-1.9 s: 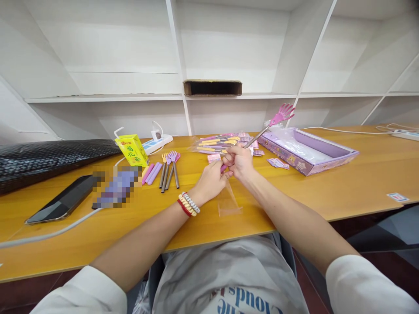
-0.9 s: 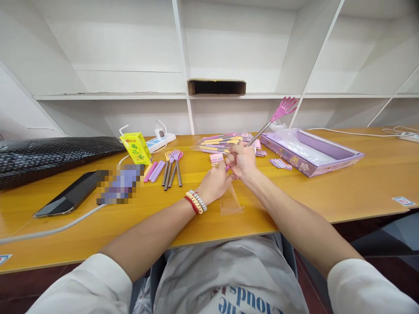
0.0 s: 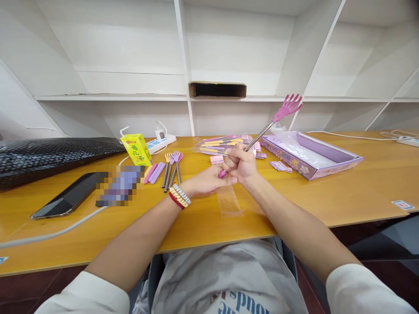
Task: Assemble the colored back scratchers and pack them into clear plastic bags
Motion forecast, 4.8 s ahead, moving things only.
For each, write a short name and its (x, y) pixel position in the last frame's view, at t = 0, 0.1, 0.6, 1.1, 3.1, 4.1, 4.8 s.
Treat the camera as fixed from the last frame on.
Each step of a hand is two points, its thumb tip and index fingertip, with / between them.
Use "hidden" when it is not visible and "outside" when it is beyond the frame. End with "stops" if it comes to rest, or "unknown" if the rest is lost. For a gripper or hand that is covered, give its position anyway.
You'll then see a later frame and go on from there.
pink back scratcher with metal shaft: (268, 126) (266, 131) (266, 134) (268, 128) hidden (217, 148) (215, 150)
pink handle grip: (224, 173) (223, 174) (227, 169) (226, 172) (201, 156) (181, 152) (169, 164)
left hand: (239, 181)/(227, 184) (237, 181)/(226, 181) (233, 176)/(229, 169) (238, 177)/(228, 183) (210, 154)/(210, 158) (187, 152)/(183, 158) (170, 162)/(160, 163)

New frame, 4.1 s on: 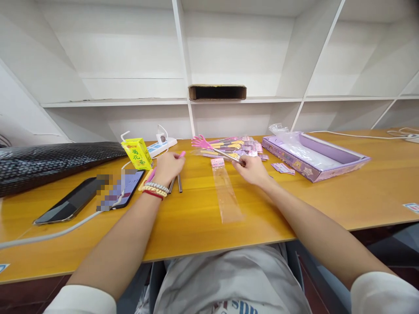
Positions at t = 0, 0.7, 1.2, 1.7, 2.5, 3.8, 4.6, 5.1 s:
pink back scratcher with metal shaft: (217, 151) (215, 153) (213, 163) (213, 167) (216, 171) (228, 158) (220, 177) (190, 174)
pink handle grip: (181, 155) (169, 168) (161, 176) stops
left hand: (187, 155)/(184, 162) (171, 165)/(161, 167) (186, 156)/(191, 149) (201, 163)/(198, 167) (206, 158)/(208, 171) (220, 180)/(219, 169) (223, 167)/(221, 179) (194, 164)/(187, 170)
right hand: (236, 163)/(241, 170) (235, 164)/(242, 171) (234, 172)/(240, 174) (238, 170)/(243, 169) (232, 170)/(246, 175) (237, 169)/(241, 169) (220, 184)/(227, 187) (222, 191)/(223, 190)

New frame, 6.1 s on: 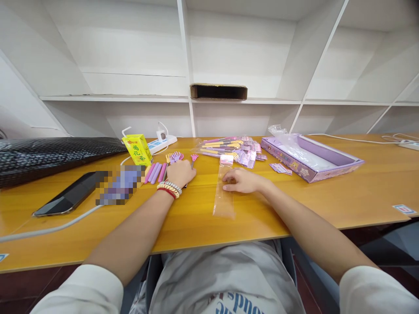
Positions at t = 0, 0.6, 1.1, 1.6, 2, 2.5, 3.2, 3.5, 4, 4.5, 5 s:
clear plastic bag: (225, 188) (229, 191) (230, 196) (232, 202) (227, 202) (230, 196) (223, 222) (216, 231) (206, 238) (214, 240) (217, 242)
small pink label card: (227, 159) (228, 161) (225, 163) (214, 164) (219, 161) (210, 154) (223, 170) (223, 176) (224, 186) stops
left hand: (194, 169)/(188, 169) (187, 169)/(185, 167) (220, 180)/(217, 167) (215, 171)/(215, 166) (217, 171)/(215, 167) (210, 163)/(209, 158) (218, 178)/(218, 175) (221, 176)/(218, 165) (222, 184)/(223, 170) (224, 182)/(223, 178) (224, 176)/(221, 184)
right hand: (225, 189)/(226, 187) (226, 187)/(225, 185) (225, 194)/(222, 183) (228, 199)/(218, 186) (226, 186)/(219, 173) (228, 183)/(223, 181) (228, 174)/(227, 161) (227, 175)/(226, 173) (232, 177)/(229, 178) (227, 187)/(228, 182) (226, 184)/(222, 183)

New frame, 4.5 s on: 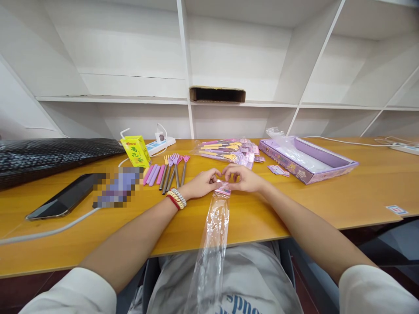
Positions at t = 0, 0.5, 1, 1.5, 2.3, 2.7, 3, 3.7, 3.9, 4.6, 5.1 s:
clear plastic bag: (213, 242) (216, 244) (225, 244) (196, 243) (195, 243) (210, 243) (215, 243) stops
small pink label card: (223, 189) (222, 191) (222, 191) (220, 192) (223, 191) (224, 186) (224, 184) (224, 183) (224, 182) (252, 157) (265, 153)
left hand: (223, 184)/(222, 179) (223, 177)/(220, 186) (223, 180)/(217, 187) (224, 179)/(218, 187) (226, 183)/(219, 188) (226, 187)/(221, 188) (227, 186)/(218, 188) (227, 186)/(220, 191) (228, 186)/(221, 191) (226, 186)/(218, 191) (226, 186)/(218, 190)
right hand: (226, 189)/(227, 184) (225, 186)/(221, 185) (225, 187)/(225, 186) (227, 190)/(229, 190) (227, 186)/(228, 188) (228, 181)/(229, 183) (228, 179)/(228, 180) (227, 180)/(227, 182) (227, 181)/(228, 182) (251, 158)/(252, 160) (268, 156)/(266, 155)

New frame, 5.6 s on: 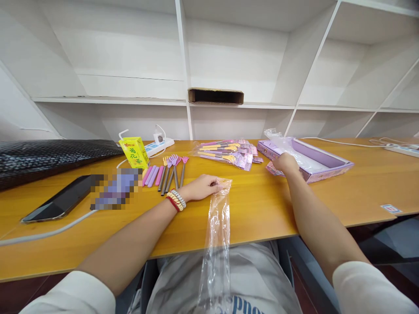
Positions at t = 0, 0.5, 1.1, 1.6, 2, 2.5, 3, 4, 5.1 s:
clear plastic bag: (217, 242) (216, 241) (222, 242) (210, 233) (232, 182) (289, 149) hidden hidden hidden
left hand: (225, 187)/(216, 192) (224, 187)/(216, 192) (226, 190)/(221, 190) (224, 184)/(221, 189) (212, 164)/(216, 172) (221, 180)/(220, 179) (222, 182)/(221, 181) (215, 179)/(205, 177) (211, 180)/(200, 177)
right hand: (273, 163)/(279, 161) (273, 164)/(276, 162) (226, 184)/(227, 184) (229, 183)/(226, 183) (270, 145)/(266, 151) (295, 155)/(298, 157) unknown

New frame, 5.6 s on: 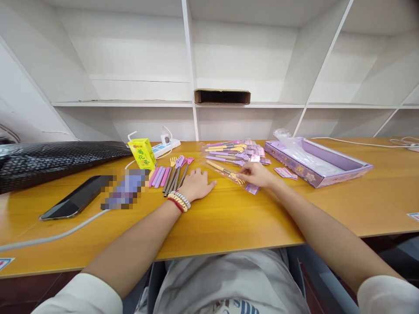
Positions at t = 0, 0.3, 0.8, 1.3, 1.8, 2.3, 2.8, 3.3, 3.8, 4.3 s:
bagged yellow back scratcher: (230, 174) (229, 174) (229, 184) (230, 184) (231, 185) (220, 216) (219, 222) (219, 224) (208, 207) (222, 156)
left hand: (218, 182)/(206, 178) (218, 182)/(207, 178) (226, 190)/(225, 175) (227, 191)/(226, 176) (227, 193)/(228, 179) (230, 198)/(230, 193) (229, 203)/(232, 197) (229, 203)/(233, 199) (214, 169)/(220, 171) (200, 155)/(198, 154)
right hand: (239, 176)/(242, 176) (233, 186)/(233, 176) (237, 191)/(229, 184) (239, 192)/(233, 190) (231, 194)/(228, 180) (238, 178)/(234, 176) (236, 187)/(234, 182) (240, 191)/(235, 183) (242, 186)/(242, 184) (251, 157)/(256, 158)

